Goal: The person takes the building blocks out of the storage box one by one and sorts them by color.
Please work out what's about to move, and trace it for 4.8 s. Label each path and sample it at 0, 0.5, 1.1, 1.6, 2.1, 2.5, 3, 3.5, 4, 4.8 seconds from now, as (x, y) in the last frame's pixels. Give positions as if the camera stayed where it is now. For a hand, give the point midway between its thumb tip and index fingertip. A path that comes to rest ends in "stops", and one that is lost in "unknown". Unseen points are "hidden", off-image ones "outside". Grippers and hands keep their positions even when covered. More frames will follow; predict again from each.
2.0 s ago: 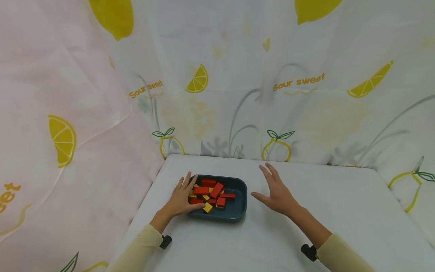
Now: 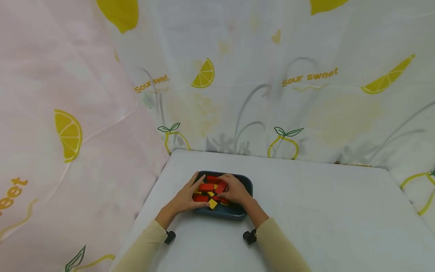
dark blue storage tray: (220, 195) (220, 195) (220, 195) (220, 195) (220, 195) (220, 195) (220, 195) (209, 196) (207, 197) (204, 198)
red rectangular block: (221, 187) (220, 187) (219, 187) (220, 188) (220, 183) (221, 181) (222, 175) (231, 170) (243, 171) (246, 179)
left hand: (203, 190) (203, 189) (203, 189) (203, 189) (203, 189) (203, 189) (202, 190) (192, 193) unknown
right hand: (213, 187) (215, 187) (213, 190) (214, 191) (213, 186) (215, 183) (218, 178) (228, 174) (240, 173) (244, 181)

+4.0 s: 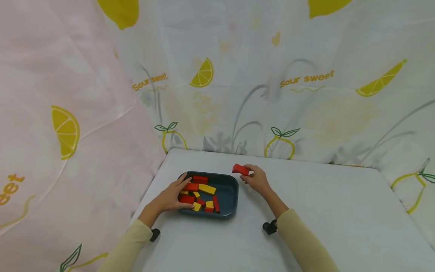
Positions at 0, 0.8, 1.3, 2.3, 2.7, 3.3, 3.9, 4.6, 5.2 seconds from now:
red rectangular block: (241, 170) (242, 178) stops
right hand: (238, 173) (241, 181) (242, 181) (243, 179) (243, 179) (243, 180) (243, 180) (243, 175) (243, 166)

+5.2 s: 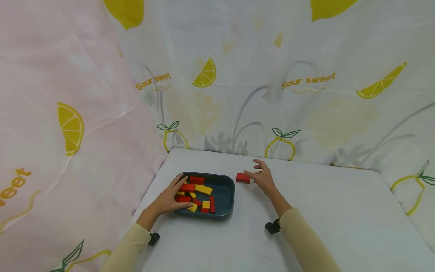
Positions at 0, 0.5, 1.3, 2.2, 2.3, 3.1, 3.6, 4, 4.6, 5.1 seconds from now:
red rectangular block: (188, 187) (188, 187) (188, 187) (187, 189) (187, 191) (187, 191) (189, 189) (208, 175) (244, 170) (261, 179)
right hand: (244, 166) (203, 179) (186, 190) (184, 192) (185, 192) (184, 192) (186, 190) (205, 178) (241, 173) (258, 182)

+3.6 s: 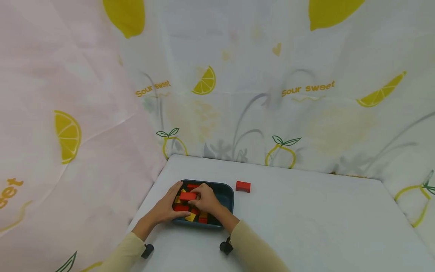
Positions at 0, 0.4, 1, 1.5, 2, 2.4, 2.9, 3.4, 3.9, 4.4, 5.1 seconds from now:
red rectangular block: (188, 196) (207, 182) (244, 177) (261, 187) (260, 190) stops
right hand: (185, 198) (204, 185) (240, 181) (258, 190) (257, 192) (256, 192) stops

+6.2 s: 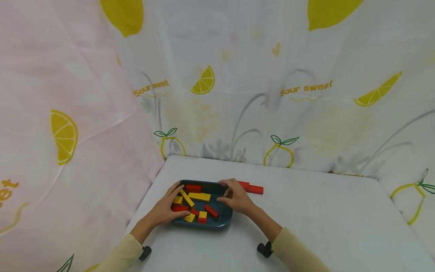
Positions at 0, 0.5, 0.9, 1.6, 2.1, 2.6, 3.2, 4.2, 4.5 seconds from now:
red rectangular block: (194, 188) (194, 188) (194, 188) (194, 188) (192, 189) (190, 194) (191, 194) stops
right hand: (214, 192) (202, 196) (190, 197) (185, 197) (189, 193) (189, 198) (192, 198) (186, 199) (189, 196)

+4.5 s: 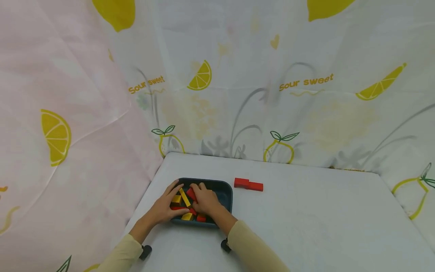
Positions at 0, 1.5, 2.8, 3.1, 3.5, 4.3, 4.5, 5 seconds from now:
red rectangular block: (192, 195) (208, 185) (268, 184) (272, 189) stops
right hand: (188, 195) (202, 187) (264, 186) (269, 190) stops

